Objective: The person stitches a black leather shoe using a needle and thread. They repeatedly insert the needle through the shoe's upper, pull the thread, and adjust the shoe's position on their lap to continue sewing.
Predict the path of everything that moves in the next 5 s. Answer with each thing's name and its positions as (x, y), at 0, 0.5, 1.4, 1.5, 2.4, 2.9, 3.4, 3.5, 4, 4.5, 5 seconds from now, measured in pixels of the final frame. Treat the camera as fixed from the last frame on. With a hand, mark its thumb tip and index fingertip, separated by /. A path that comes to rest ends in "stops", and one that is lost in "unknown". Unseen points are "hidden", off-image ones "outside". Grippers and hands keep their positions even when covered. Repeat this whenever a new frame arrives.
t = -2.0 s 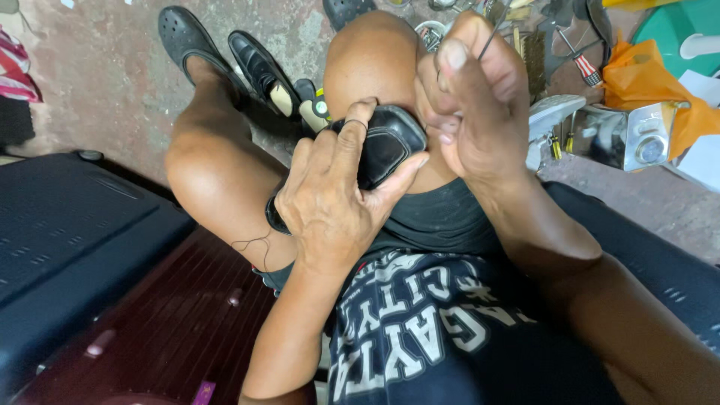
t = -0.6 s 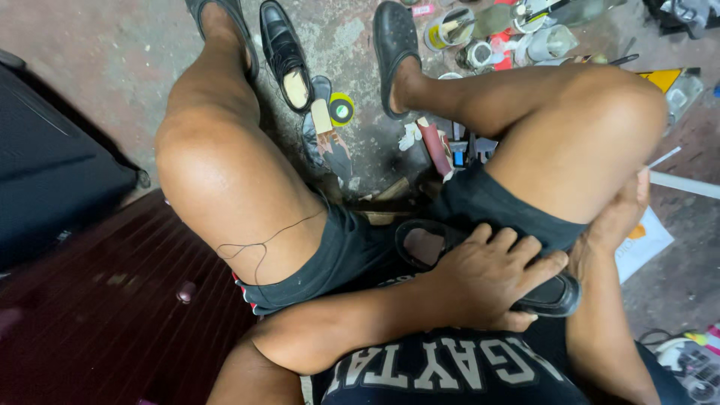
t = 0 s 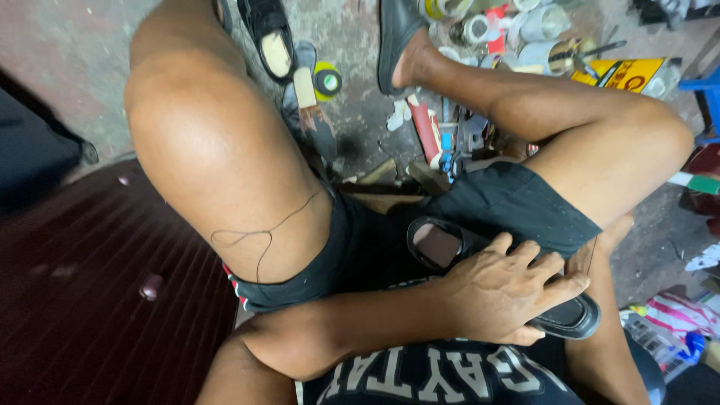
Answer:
black leather loafer: (506, 279) (505, 281) (498, 282) (499, 284) (452, 245) (469, 238) (451, 274) (456, 268) (461, 248) (457, 228) (474, 227)
wooden-handled stitching awl: hidden hidden hidden hidden hidden hidden (549, 158) (543, 152) (469, 236) (480, 232) (489, 229)
left hand: (531, 340)/(584, 282) (528, 341)/(580, 286) (508, 328)/(559, 268) (508, 328)/(557, 268) (480, 291)/(519, 237) (477, 273)/(498, 179) (420, 277)/(466, 147) (424, 273)/(468, 143) (467, 277)/(467, 157) (479, 262)/(467, 163) (486, 240)/(494, 175)
right hand: (637, 174)/(616, 148) (610, 166)/(585, 145) (533, 164)/(508, 160) (528, 166)/(505, 163) (503, 166)/(486, 173) (512, 162)/(494, 175) (560, 129)/(549, 123) (557, 133)/(555, 119) (486, 245)/(481, 231) (508, 254)/(495, 228) (520, 252)/(505, 227)

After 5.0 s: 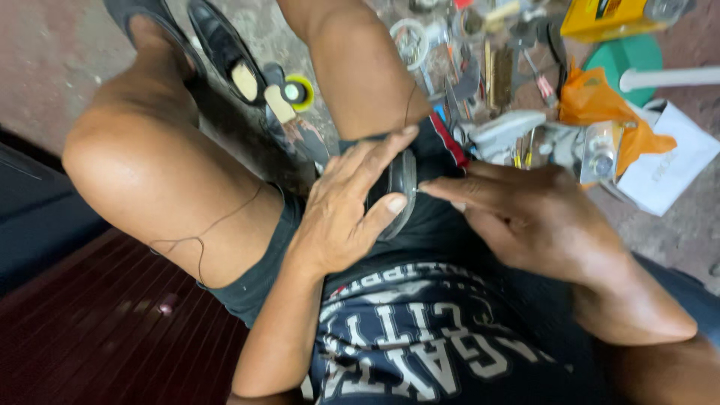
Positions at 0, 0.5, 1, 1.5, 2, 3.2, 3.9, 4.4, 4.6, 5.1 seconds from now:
black leather loafer: (391, 191) (395, 185) (403, 183) (401, 176) (395, 194) (393, 181) (385, 184) (381, 184) (382, 188) (376, 191)
wooden-handled stitching awl: (423, 190) (432, 186) (457, 186) (457, 179) (516, 180) (502, 177) (489, 177) (486, 173) (488, 175) (479, 182)
left hand: (405, 202)/(403, 133) (425, 197)/(421, 139) (446, 197)/(443, 144) (453, 186)/(448, 135) (343, 204)/(341, 226) (374, 175)/(398, 161) (378, 194)/(394, 172) (367, 195)/(390, 175) (362, 201)/(385, 176) (372, 232)/(387, 197)
right hand: (468, 207)/(434, 183) (467, 195)/(445, 178) (492, 201)/(464, 178) (480, 195)/(463, 177) (495, 187)/(477, 173) (494, 173)/(476, 171) (472, 175)/(467, 177) (463, 175)/(465, 178) (463, 181)/(464, 183) (461, 179)/(467, 183)

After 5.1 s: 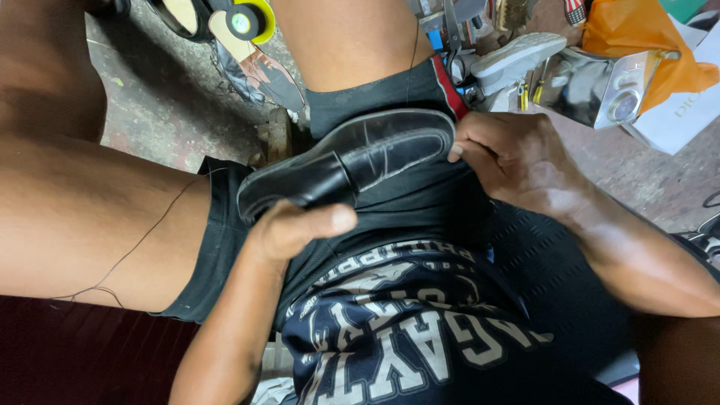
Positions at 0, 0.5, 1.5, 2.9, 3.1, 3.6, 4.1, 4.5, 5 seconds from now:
black leather loafer: (349, 163) (343, 169) (354, 157) (353, 149) (359, 146) (343, 151) (262, 180) (265, 181) (275, 184)
wooden-handled stitching awl: (478, 146) hidden hidden hidden hidden hidden hidden (358, 216) (371, 211)
left hand: (344, 221)/(363, 167) (348, 231)/(365, 172) (313, 179)/(350, 139) (279, 164)/(343, 132) (296, 149)/(348, 125) (228, 135)/(297, 102) (118, 206)/(236, 119) (130, 201)/(253, 131) (140, 204)/(270, 149)
right hand: (456, 142)/(463, 148) (456, 147)/(465, 147) (442, 150)/(485, 142) (470, 145)/(462, 40) (418, 126)/(414, 70) (439, 111)/(417, 87) (467, 100)/(443, 72) (399, 214)/(374, 188) (398, 198)/(357, 183)

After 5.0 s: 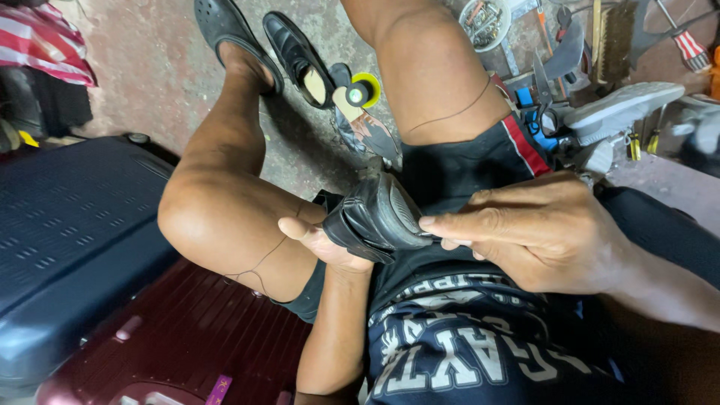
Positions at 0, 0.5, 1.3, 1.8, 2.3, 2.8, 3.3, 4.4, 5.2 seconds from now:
black leather loafer: (374, 218) (390, 218) (420, 208) (422, 205) (426, 204) (424, 200) (423, 200) (406, 185) (417, 175)
wooden-handled stitching awl: (441, 237) (480, 217) (525, 193) (525, 186) (544, 184) (541, 183) (538, 180) (505, 144) (507, 130)
left hand: (284, 225)/(373, 192) (305, 236)/(386, 192) (394, 239)/(417, 202) (402, 234)/(421, 201) (397, 229)/(422, 200) (391, 222)/(420, 193) (393, 220)/(421, 195) (381, 173)/(423, 168) (405, 256)/(366, 212)
right hand: (465, 230)/(431, 215) (501, 220)/(472, 207) (511, 189)/(505, 193) (500, 187)/(507, 192) (522, 188)/(509, 184) (516, 181)/(509, 180) (511, 180)/(511, 178) (397, 246)/(418, 203) (420, 208)/(412, 150)

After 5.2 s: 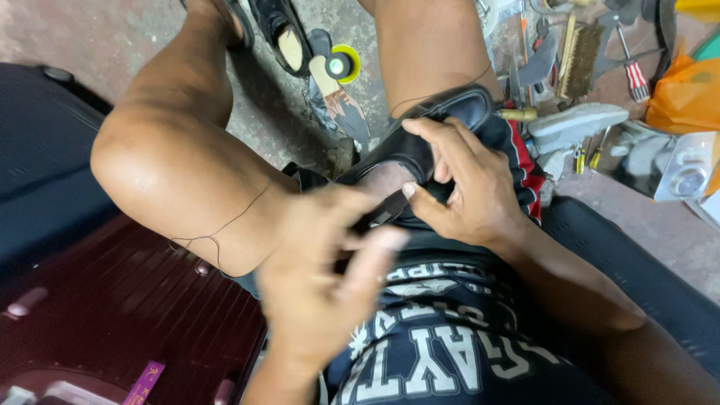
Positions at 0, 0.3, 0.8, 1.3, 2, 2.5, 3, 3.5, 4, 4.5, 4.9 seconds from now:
black leather loafer: (411, 152) (409, 154) (410, 150) (409, 151) (400, 149) (390, 152) (385, 149) (380, 144) (388, 141) (387, 150) (380, 146)
wooden-handled stitching awl: (515, 114) (520, 114) (518, 114) (525, 111) (520, 109) (515, 116) (504, 113) (494, 108) (504, 104) (500, 103) (494, 111)
black thread: (214, 236) (214, 236) (263, 187) (284, 199) (267, 195) (272, 192) (268, 194) (259, 178) (253, 184) (295, 232) (422, 91)
left hand: (406, 234)/(362, 181) (329, 215)/(306, 185) (240, 203)/(221, 184) (254, 222)/(254, 223) (237, 277)/(215, 260) (367, 204)/(357, 196) (355, 226)/(347, 226) (348, 197)/(356, 195) (364, 186)/(365, 185) (270, 236)/(261, 234) (339, 212)/(338, 185)
right hand: (408, 189)/(410, 122) (420, 171)/(423, 109) (433, 160)/(433, 102) (428, 163)/(429, 103) (403, 169)/(403, 108) (385, 177)/(385, 121) (371, 181)/(370, 124) (364, 190)/(363, 126) (372, 192)/(371, 129) (375, 196)/(369, 138) (364, 192)/(363, 136)

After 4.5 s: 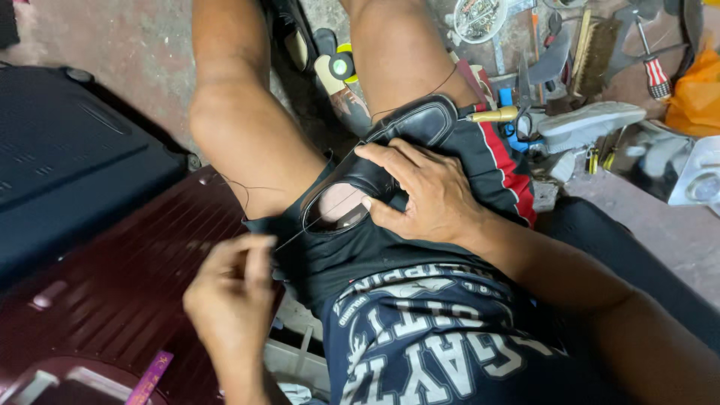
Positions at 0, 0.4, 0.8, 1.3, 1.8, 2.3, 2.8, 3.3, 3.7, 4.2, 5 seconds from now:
black leather loafer: (380, 160) (373, 156) (374, 162) (376, 160) (380, 159) (380, 155) (390, 148) (400, 145) (407, 152) stops
wooden-handled stitching awl: (492, 115) (485, 124) (482, 124) (484, 125) (489, 121) (490, 118) (508, 115) (520, 115) (513, 133) (496, 124) (492, 127)
black thread: (292, 236) (416, 101) (431, 92) (437, 90) (442, 89) (442, 84) (439, 85) (446, 88) (453, 91) (462, 88) (462, 86)
left hand: (268, 240)/(260, 238) (334, 218)/(332, 193) (334, 208)/(325, 198) (331, 216)/(325, 212) (317, 226)/(327, 231) (359, 197)/(357, 200) (365, 197)/(370, 196) (370, 185)/(393, 172) (374, 180)/(401, 167) (375, 185)/(399, 171) (378, 182)/(379, 194)
right hand: (368, 203)/(362, 148) (358, 200)/(356, 146) (361, 200)/(356, 149) (359, 200)/(354, 145) (362, 202)/(359, 146) (362, 206)/(359, 154) (368, 207)/(364, 167) (511, 132)/(512, 84) (520, 138)/(525, 128) (494, 131)/(501, 117) (488, 133)/(502, 120)

